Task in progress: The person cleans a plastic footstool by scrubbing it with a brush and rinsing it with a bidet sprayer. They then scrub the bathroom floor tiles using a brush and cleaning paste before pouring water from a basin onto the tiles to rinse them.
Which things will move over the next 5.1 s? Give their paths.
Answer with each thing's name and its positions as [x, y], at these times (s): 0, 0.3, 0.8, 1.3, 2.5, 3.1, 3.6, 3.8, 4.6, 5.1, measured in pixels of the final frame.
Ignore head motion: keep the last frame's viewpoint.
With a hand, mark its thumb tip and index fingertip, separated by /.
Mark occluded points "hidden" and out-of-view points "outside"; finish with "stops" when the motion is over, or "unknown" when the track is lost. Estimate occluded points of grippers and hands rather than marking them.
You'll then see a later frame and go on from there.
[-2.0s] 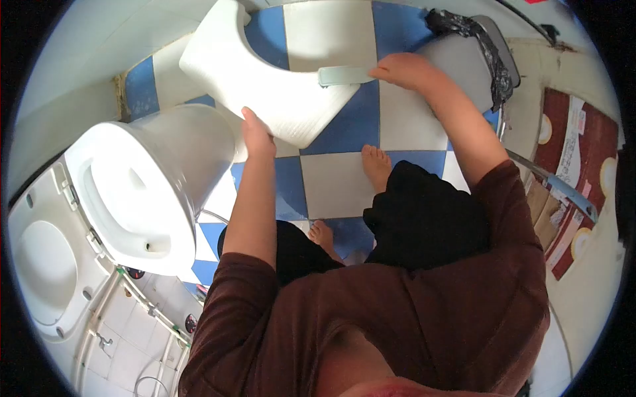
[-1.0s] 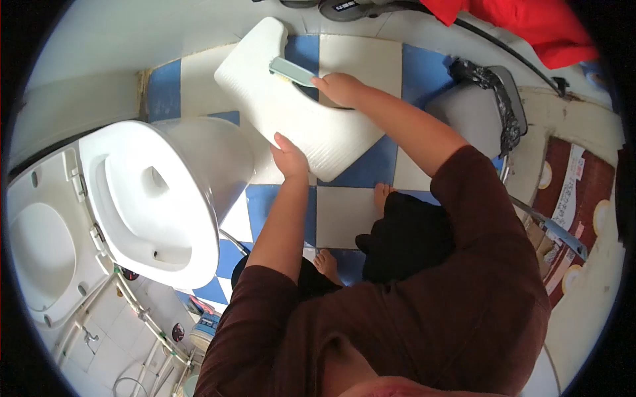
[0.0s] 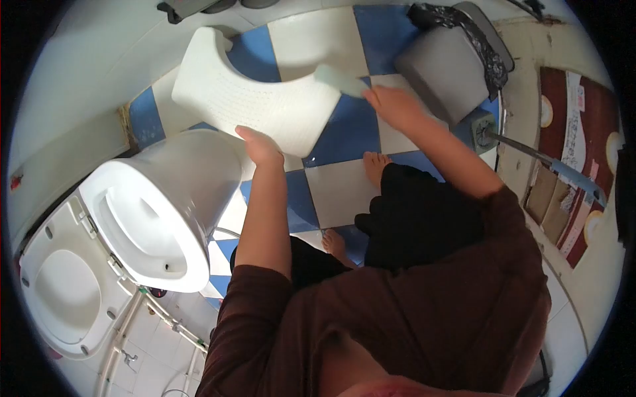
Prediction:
white plastic footstool: [253, 104] [242, 92] [226, 82] [254, 76] [265, 92] [293, 119] [296, 119] [298, 119] [250, 134] [248, 133]
pale green scrub brush: [352, 86] [326, 113] [321, 32] [349, 84] [259, 55] [252, 91] [276, 34] [262, 108] [319, 36] [252, 34]
left hand: [237, 131]/[252, 130] [223, 118]/[243, 104] [209, 112]/[227, 95] [246, 92]/[267, 83] [253, 114]/[257, 104] [249, 138]/[267, 126] [263, 132]/[277, 130] [263, 134]/[278, 129] [244, 125]/[213, 123] [244, 124]/[215, 122]
right hand: [366, 94]/[376, 97] [346, 120]/[354, 118] [330, 58]/[337, 61] [370, 91]/[383, 92] [274, 57]/[296, 56] [267, 92]/[282, 86] [280, 50]/[297, 53] [275, 107]/[289, 100] [343, 49]/[325, 34] [251, 39]/[268, 33]

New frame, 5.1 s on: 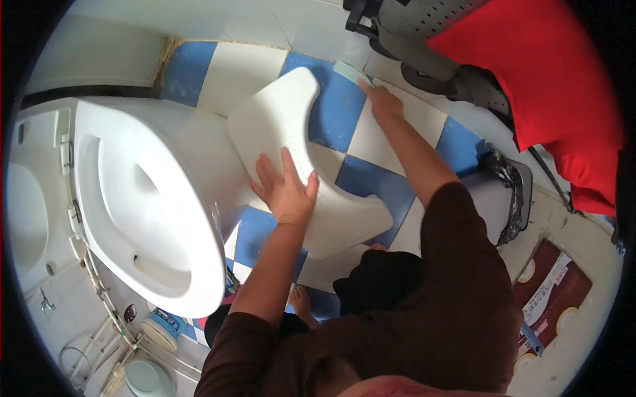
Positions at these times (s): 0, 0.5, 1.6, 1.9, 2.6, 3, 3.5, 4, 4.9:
pale green scrub brush: [358, 78] [389, 92] [330, 59] [362, 134] [343, 174] [354, 160] [375, 112] [301, 193] [268, 249]
black bidet sprayer with hose: [232, 280] [232, 280] [232, 280] [232, 280] [232, 280] [232, 280] hidden hidden [243, 264]
left hand: [310, 175]/[283, 151] [309, 176]/[282, 151] [311, 172]/[282, 148] [312, 175]/[284, 152] [313, 176]/[285, 153] [302, 209]/[265, 191] [301, 208]/[274, 183] [203, 273]/[207, 267] [242, 261]/[247, 253]
right hand: [357, 85]/[369, 87] [391, 110]/[390, 97] [357, 75]/[339, 59] [382, 149]/[369, 135] [349, 179]/[359, 180] [367, 172]/[359, 164] [395, 137]/[384, 116] [331, 207]/[300, 184] [255, 252]/[267, 251]

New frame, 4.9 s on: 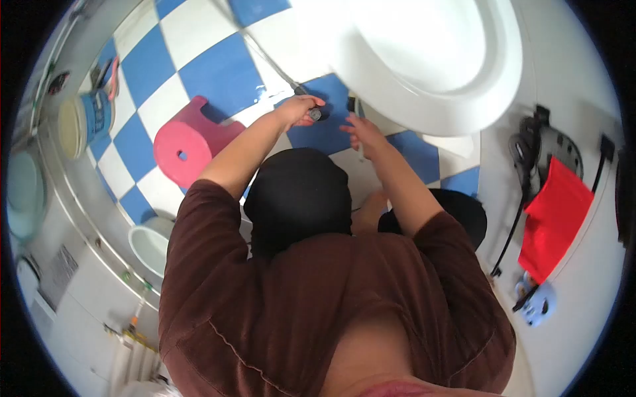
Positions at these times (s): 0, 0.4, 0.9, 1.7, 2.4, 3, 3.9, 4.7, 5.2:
pale green scrub brush: [359, 121] [379, 141] [427, 167] [452, 169] [498, 178] [499, 183] [462, 141] [439, 123] [442, 115]
black bidet sprayer with hose: [312, 109] [375, 124] [439, 146] [489, 143] [455, 177] [446, 179] [442, 154] [449, 158] [446, 148]
left hand: [315, 105]/[323, 105] [351, 121]/[370, 110] [424, 154]/[424, 138] [481, 150]/[466, 139] [447, 185]/[435, 172] [439, 186]/[426, 174] [437, 161]/[414, 154] [442, 165]/[427, 158] [438, 153]/[425, 146]
right hand: [350, 113]/[346, 121] [375, 114]/[368, 127] [428, 156]/[422, 160] [452, 168]/[445, 166] [500, 178]/[493, 171] [502, 184]/[495, 176] [454, 152]/[448, 153] [427, 144]/[427, 144] [440, 128]/[438, 128]

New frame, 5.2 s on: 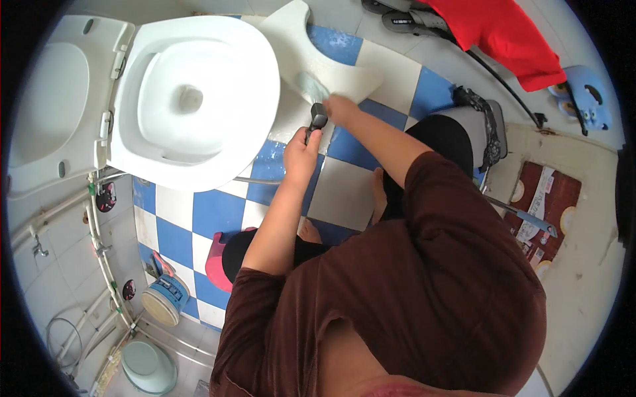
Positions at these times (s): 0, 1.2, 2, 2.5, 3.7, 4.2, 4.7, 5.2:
pale green scrub brush: [320, 93] [317, 84] [332, 55] [340, 72] [365, 79] [403, 53] [410, 54] [390, 50]
black bidet sprayer with hose: [316, 122] [312, 107] [310, 103] [325, 106] [346, 95] [366, 110] [371, 123] [351, 113]
left hand: [318, 131]/[313, 136] [313, 115]/[315, 124] [312, 110]/[314, 120] [325, 114]/[326, 122] [345, 106]/[344, 111] [367, 120]/[359, 122] [376, 131]/[362, 135] [357, 124]/[342, 123]
right hand: [329, 101]/[332, 102] [322, 91]/[328, 97] [329, 65]/[333, 73] [343, 80]/[348, 87] [366, 73]/[364, 92] [406, 46]/[398, 63] [414, 48]/[407, 67] [394, 45]/[391, 67]

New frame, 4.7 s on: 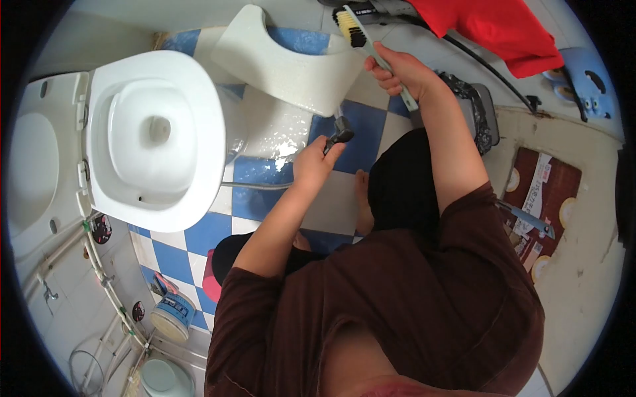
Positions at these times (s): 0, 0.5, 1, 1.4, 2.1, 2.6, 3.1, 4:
pale green scrub brush: [372, 53] [348, 49] [333, 32] [350, 42] [340, 44] [324, 47] [323, 46] [305, 45]
black bidet sprayer with hose: [338, 136] [313, 128] [294, 96] [321, 80] [292, 25] outside outside outside
left hand: [343, 145]/[329, 149] [321, 141]/[306, 140] [303, 105]/[290, 113] [327, 91]/[312, 97] [303, 38]/[293, 43] outside outside/[249, 15] outside
right hand: [376, 45]/[369, 68] [352, 45]/[351, 71] [342, 42]/[346, 65] [355, 54]/[359, 59] [350, 60]/[352, 64] [338, 60]/[339, 65] [334, 59]/[335, 63] [319, 60]/[319, 65]

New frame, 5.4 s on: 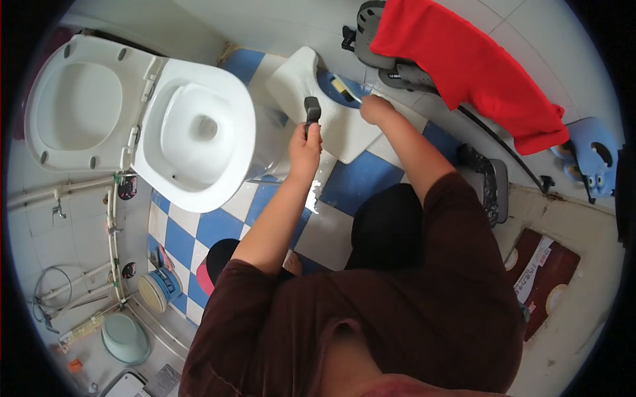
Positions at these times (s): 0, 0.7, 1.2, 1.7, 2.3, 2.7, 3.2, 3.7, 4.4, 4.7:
white plastic footstool: [318, 106] [354, 146] [372, 158] [381, 152] stops
pale green scrub brush: [355, 96] [375, 154] [396, 154] [404, 155] stops
black bidet sprayer with hose: [311, 115] [314, 119] [323, 104] [328, 103] [338, 122] [344, 122] [332, 93] [306, 69] [295, 55] [295, 61]
left hand: [315, 123]/[320, 132] [315, 125]/[322, 135] [329, 105]/[331, 116] [329, 104]/[339, 111] [295, 102]/[300, 101] [301, 96]/[306, 96] [309, 134]/[317, 125] [274, 142]/[283, 132] stops
right hand: [364, 107]/[365, 106] [378, 162]/[380, 155] [397, 166]/[403, 148] [335, 111]/[333, 104] [343, 123]/[332, 132] [352, 122]/[339, 132] [340, 88]/[327, 96] [314, 68]/[300, 75] [302, 54]/[289, 62] [302, 58]/[290, 67]

